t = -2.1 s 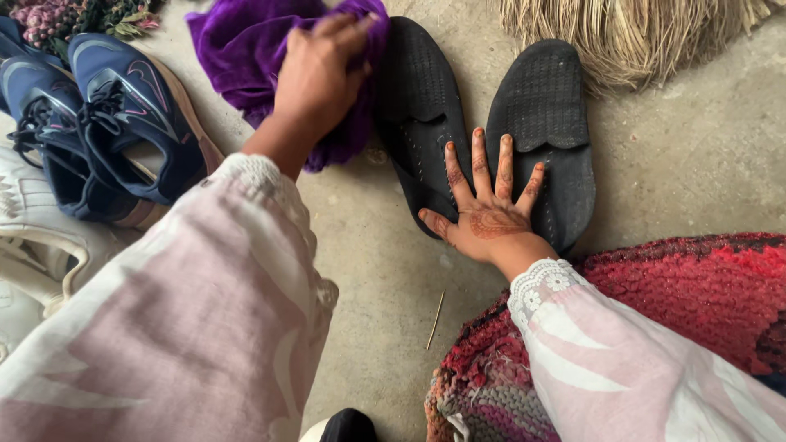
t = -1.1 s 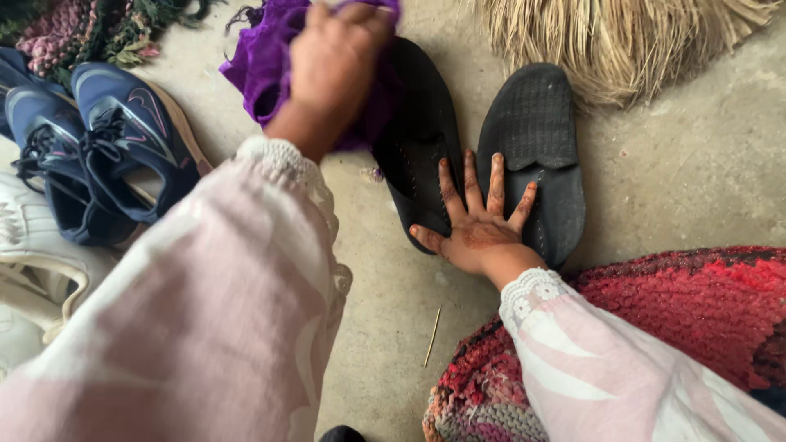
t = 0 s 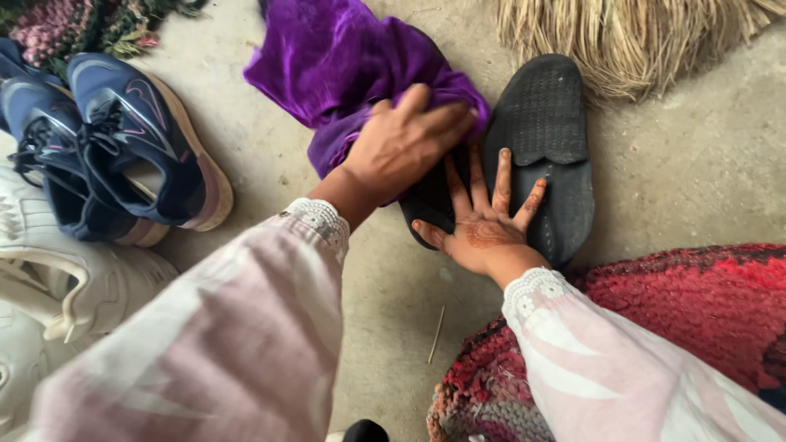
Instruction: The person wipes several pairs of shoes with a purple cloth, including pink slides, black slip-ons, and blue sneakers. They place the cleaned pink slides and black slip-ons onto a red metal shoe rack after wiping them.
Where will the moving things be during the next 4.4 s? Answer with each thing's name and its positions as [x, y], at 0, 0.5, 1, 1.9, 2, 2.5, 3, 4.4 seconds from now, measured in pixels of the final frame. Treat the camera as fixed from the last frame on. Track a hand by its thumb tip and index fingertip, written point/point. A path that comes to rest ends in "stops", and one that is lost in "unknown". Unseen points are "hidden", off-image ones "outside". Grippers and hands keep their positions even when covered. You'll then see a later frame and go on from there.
purple cloth: [350, 80] [299, 99] [308, 159] [411, 106] [410, 115] [412, 121] hidden hidden
black slip-on shoe: [432, 190] [426, 143] [424, 160] [453, 81] [453, 81] [453, 81] [453, 81] [375, 133]
black slip-on shoe: [544, 155] [541, 156] [542, 160] [505, 211] [508, 220] [522, 156] [525, 171] [469, 105]
left hand: [422, 119]/[461, 98] [370, 138]/[394, 87] [394, 141]/[395, 95] [525, 60]/[523, 14] [517, 126]/[532, 74] [527, 156]/[526, 131] unknown
right hand: [414, 228]/[451, 159] [417, 227]/[451, 157] [421, 229]/[454, 159] [522, 196]/[532, 144] [515, 204]/[520, 156] [496, 204]/[509, 153] [548, 200]/[570, 184] [460, 175]/[481, 155]

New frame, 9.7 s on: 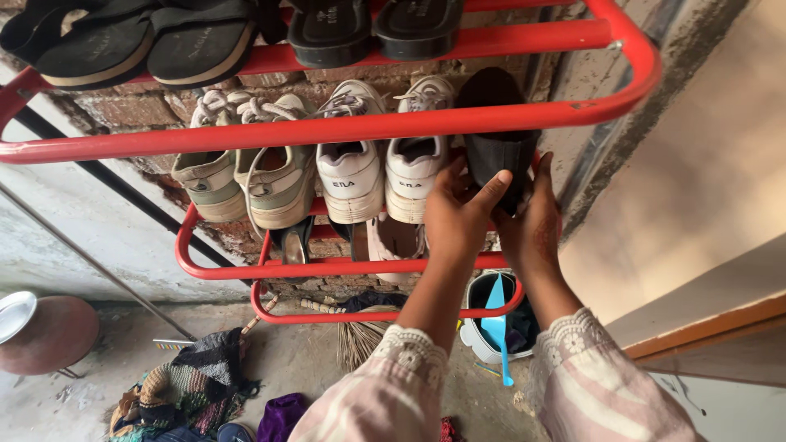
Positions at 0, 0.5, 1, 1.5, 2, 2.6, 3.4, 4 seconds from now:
black slip-on shoe: [497, 135] [504, 123] [504, 101] [504, 101] hidden hidden hidden hidden
black slip-on shoe: [513, 194] [482, 194] [441, 195] [385, 196] hidden hidden hidden hidden
left hand: [506, 173]/[468, 156] [512, 164]/[480, 159] [460, 165]/[440, 105] [250, 215]/[189, 144] [45, 307]/outside outside [136, 411]/[59, 428] [224, 390]/[194, 393]
right hand: [507, 180]/[529, 144] [548, 146]/[519, 142] [463, 144]/[518, 84] [252, 199]/[236, 120] [48, 291]/outside outside [144, 411]/[84, 408] [248, 391]/[213, 381]

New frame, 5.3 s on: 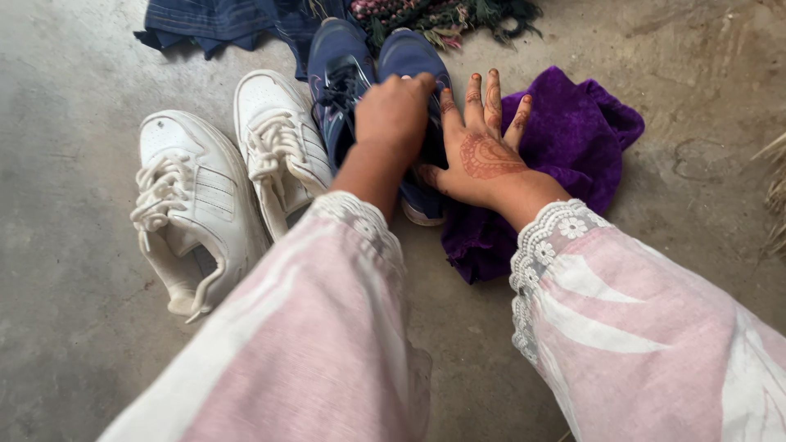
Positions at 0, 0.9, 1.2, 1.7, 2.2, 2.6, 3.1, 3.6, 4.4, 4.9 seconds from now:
purple cloth: [565, 147] [565, 147] [565, 147] [495, 183] [570, 190] [520, 171] [519, 182] [565, 192] [555, 185] [547, 189]
blue sneaker: [418, 117] [623, 235] [708, 254] [674, 258] [638, 314] [638, 261] [638, 255] [618, 278] [624, 281] [647, 278]
right hand: [418, 176]/[450, 89] [562, 200]/[604, 141] [661, 239]/[662, 184] [663, 275]/[656, 218] [580, 270]/[594, 231] [592, 279]/[622, 229] [602, 288]/[622, 239] [592, 293]/[604, 268] [574, 297]/[593, 265] [585, 295]/[609, 256]

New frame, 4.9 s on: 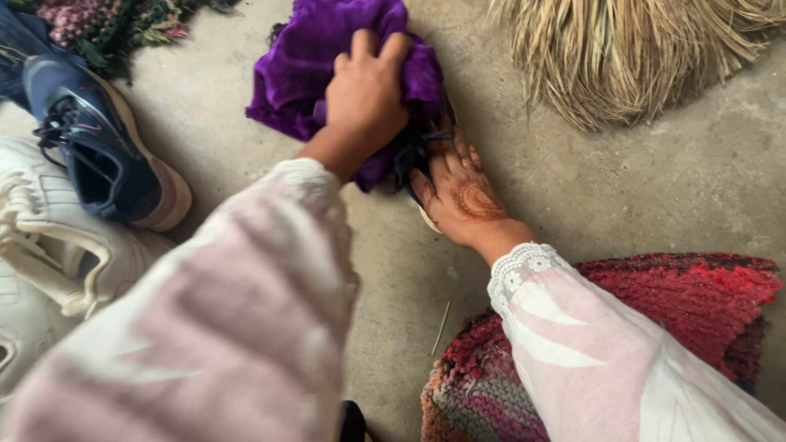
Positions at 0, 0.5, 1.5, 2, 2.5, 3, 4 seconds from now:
purple cloth: [332, 83] [318, 86] [307, 79] [360, 201] [282, 142] [365, 163] [418, 172]
blue sneaker: [427, 147] [425, 143] [425, 134] [421, 121] [422, 123] [455, 195] [466, 194]
left hand: [404, 105]/[405, 43] [385, 83]/[380, 34] [389, 64]/[365, 14] [399, 184]/[391, 167] [297, 104]/[262, 74] [425, 186]/[421, 123] [431, 166]/[433, 130]
right hand: [410, 180]/[435, 133] [405, 199]/[420, 135] [410, 186]/[419, 136] [422, 181]/[435, 123] [422, 164]/[439, 149] [450, 183]/[448, 167] [489, 184]/[472, 173]

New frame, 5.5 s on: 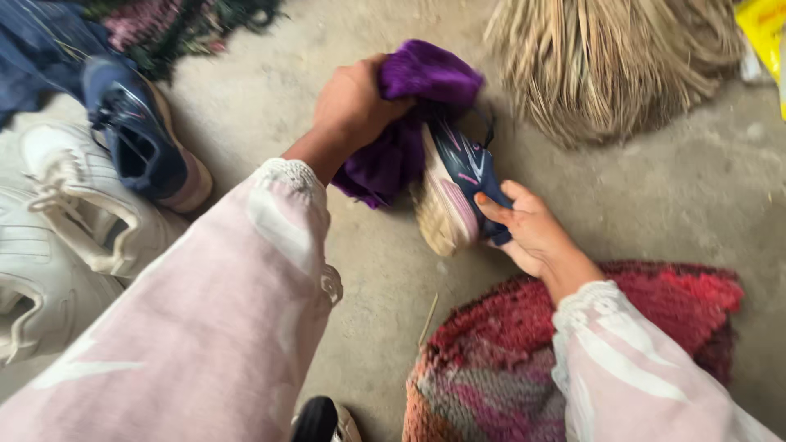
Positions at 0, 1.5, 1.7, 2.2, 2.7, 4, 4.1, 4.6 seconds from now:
purple cloth: [399, 117] [397, 116] [398, 92] [382, 92] [375, 105] [365, 111] [375, 116] [375, 122]
blue sneaker: [457, 178] hidden [441, 169] [446, 173] [450, 182] [448, 178] [461, 191] [458, 201]
left hand: [409, 109]/[391, 77] [456, 176]/[472, 166] [413, 107]/[424, 96] [440, 130]/[446, 126] [434, 136]/[436, 131] [397, 153]/[434, 121] [408, 166]/[446, 137] [419, 173]/[455, 143]
right hand: [477, 198]/[480, 194] [432, 238]/[433, 229] [430, 235]/[434, 220] [422, 237]/[425, 231] [426, 236]/[428, 226] [423, 240]/[425, 229] [421, 241]/[424, 229] [405, 240]/[406, 223]

